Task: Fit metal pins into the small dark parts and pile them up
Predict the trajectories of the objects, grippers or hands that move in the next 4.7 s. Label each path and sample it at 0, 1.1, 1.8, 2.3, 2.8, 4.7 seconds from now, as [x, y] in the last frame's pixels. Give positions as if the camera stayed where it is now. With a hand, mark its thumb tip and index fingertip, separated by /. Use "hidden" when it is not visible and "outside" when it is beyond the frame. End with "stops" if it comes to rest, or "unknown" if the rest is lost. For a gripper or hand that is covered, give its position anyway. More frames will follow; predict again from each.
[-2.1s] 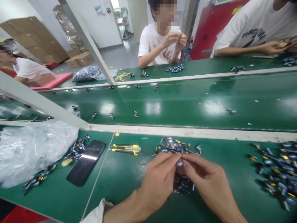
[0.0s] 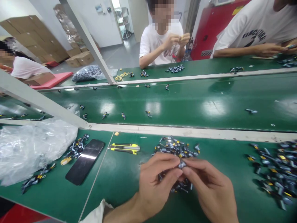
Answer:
dark earbud-shaped part: [181, 165] [184, 152] [221, 133] [251, 117] stops
dark earbud-shaped part: [148, 113] [148, 113] [161, 119] [179, 154] [179, 155] [191, 156]
left hand: [178, 170]/[183, 163] [184, 156]/[190, 147] [167, 115]/[166, 115] [177, 157]/[182, 145] [176, 158]/[179, 153] unknown
right hand: [182, 167]/[181, 165] [186, 150]/[180, 149] [184, 123]/[184, 119] [182, 155]/[174, 153] [182, 156]/[177, 153] [187, 160]/[182, 151]

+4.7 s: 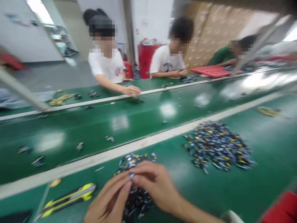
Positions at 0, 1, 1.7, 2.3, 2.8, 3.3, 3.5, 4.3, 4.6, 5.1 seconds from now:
dark earbud-shaped part: [132, 177] [118, 188] [121, 190] [123, 194] [118, 200] [121, 197] [122, 198] [119, 203] [123, 194] [122, 197]
right hand: [133, 180]/[129, 173] [132, 185]/[126, 179] [135, 186]/[131, 185] [132, 186]/[138, 212] [130, 191]/[128, 222] [135, 192]/[136, 207] [135, 194]/[138, 207] [135, 193]/[140, 208] [137, 188]/[141, 201] [137, 190]/[141, 202]

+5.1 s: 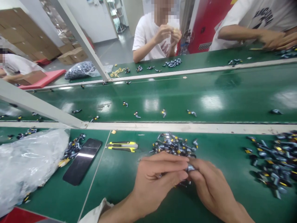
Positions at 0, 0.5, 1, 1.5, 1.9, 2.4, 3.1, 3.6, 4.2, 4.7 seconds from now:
dark earbud-shaped part: [190, 168] [189, 171] [204, 180] [207, 180] hidden hidden hidden [239, 142] [253, 94] [253, 94]
dark earbud-shaped part: [164, 113] [164, 113] [164, 113] [164, 113] [164, 113] [164, 113] [164, 113] [164, 113] [195, 110] [176, 142]
dark part with yellow tab: [137, 115] [137, 115] [137, 115] [137, 115] [137, 115] [137, 115] [137, 115] [137, 115] [168, 112] hidden
dark part with yellow tab: [125, 104] [125, 104] [125, 104] [125, 104] [125, 104] [125, 104] [125, 104] [125, 104] [125, 104] [161, 107]
left hand: [187, 173]/[192, 165] [187, 177]/[192, 174] [191, 185]/[197, 184] [202, 194]/[202, 185] outside/[220, 173] outside/[237, 198] outside/[220, 183] [163, 134]/[167, 130] [171, 115]/[170, 110] [167, 108]/[165, 105]
right hand: [190, 167]/[189, 179] [189, 170]/[187, 179] [199, 178]/[193, 186] [198, 171]/[195, 193] [208, 205]/[202, 220] [204, 217]/outside [190, 208]/outside [230, 117]/[230, 125] [189, 111]/[190, 106] [177, 141]/[174, 134]

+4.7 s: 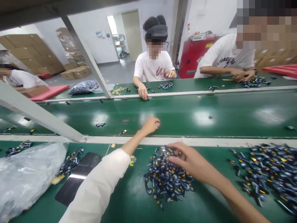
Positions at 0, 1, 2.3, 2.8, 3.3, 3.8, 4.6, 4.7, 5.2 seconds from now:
dark earbud-shaped part: [171, 152] [171, 158] [168, 161] [168, 164] [171, 158] [171, 158] [171, 162] stops
left hand: [162, 123]/[161, 121] [170, 166]/[171, 157] [172, 166]/[170, 164] [172, 166]/[170, 167] [170, 173]/[178, 164] [171, 175]/[176, 166] [172, 174]/[175, 165] [173, 175]/[175, 166] [176, 178]/[177, 168]
right hand: [172, 153]/[169, 147] [174, 164]/[166, 157] [173, 165]/[168, 162] [172, 168]/[167, 164] [173, 162]/[169, 160] [174, 167]/[171, 158] [177, 172]/[174, 167] [177, 172]/[174, 167] [178, 176]/[175, 170]

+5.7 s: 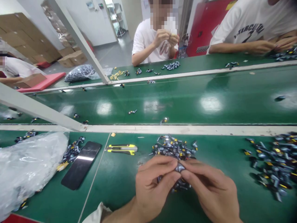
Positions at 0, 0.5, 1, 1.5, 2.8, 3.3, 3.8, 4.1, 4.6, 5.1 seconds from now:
dark earbud-shaped part: [180, 167] [182, 168] [178, 165] [180, 173] hidden [208, 111] stops
dark earbud-shaped part: [164, 120] [164, 120] [164, 120] [164, 120] [183, 122] [179, 160] [175, 165] [177, 162] [181, 157] [181, 163]
left hand: [178, 172]/[182, 165] [178, 175]/[184, 169] [175, 169]/[180, 163] [186, 182]/[183, 176] [160, 146]/[165, 143] [178, 162]/[180, 158] [175, 162]/[180, 159] [178, 166]/[181, 165] [171, 160]/[179, 149] [175, 166]/[185, 160]
right hand: [181, 169]/[179, 167] [185, 173]/[182, 170] [179, 167]/[179, 164] [181, 168]/[182, 177] [182, 125]/[181, 125] [181, 155]/[174, 147] [180, 161]/[175, 155] [179, 163]/[173, 158] [180, 158]/[176, 158] [180, 159]/[173, 155]

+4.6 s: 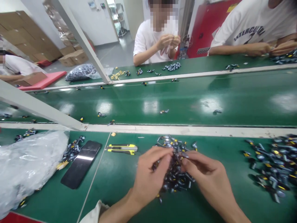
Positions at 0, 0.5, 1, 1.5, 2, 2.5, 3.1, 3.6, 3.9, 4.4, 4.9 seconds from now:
dark earbud-shaped part: [181, 157] [181, 163] [180, 161] [181, 161] [177, 158] [179, 160] [178, 158] [180, 161] [178, 161] [180, 165] [184, 169]
left hand: [171, 160]/[179, 149] [175, 166]/[185, 160] [174, 164]/[183, 158] [175, 168]/[184, 164] [176, 165]/[179, 160] [175, 165]/[183, 162] [173, 163]/[182, 159] [176, 163]/[181, 157] [176, 165]/[179, 160] [177, 173]/[184, 168] [180, 176]/[184, 173]
right hand: [180, 158]/[176, 158] [180, 159]/[173, 155] [181, 161]/[172, 154] [180, 162]/[175, 152] [178, 162]/[176, 152] [176, 166]/[176, 156] [176, 164]/[176, 158] [180, 163]/[178, 159] [179, 165]/[178, 161] [183, 170]/[180, 167] [181, 168]/[182, 169]

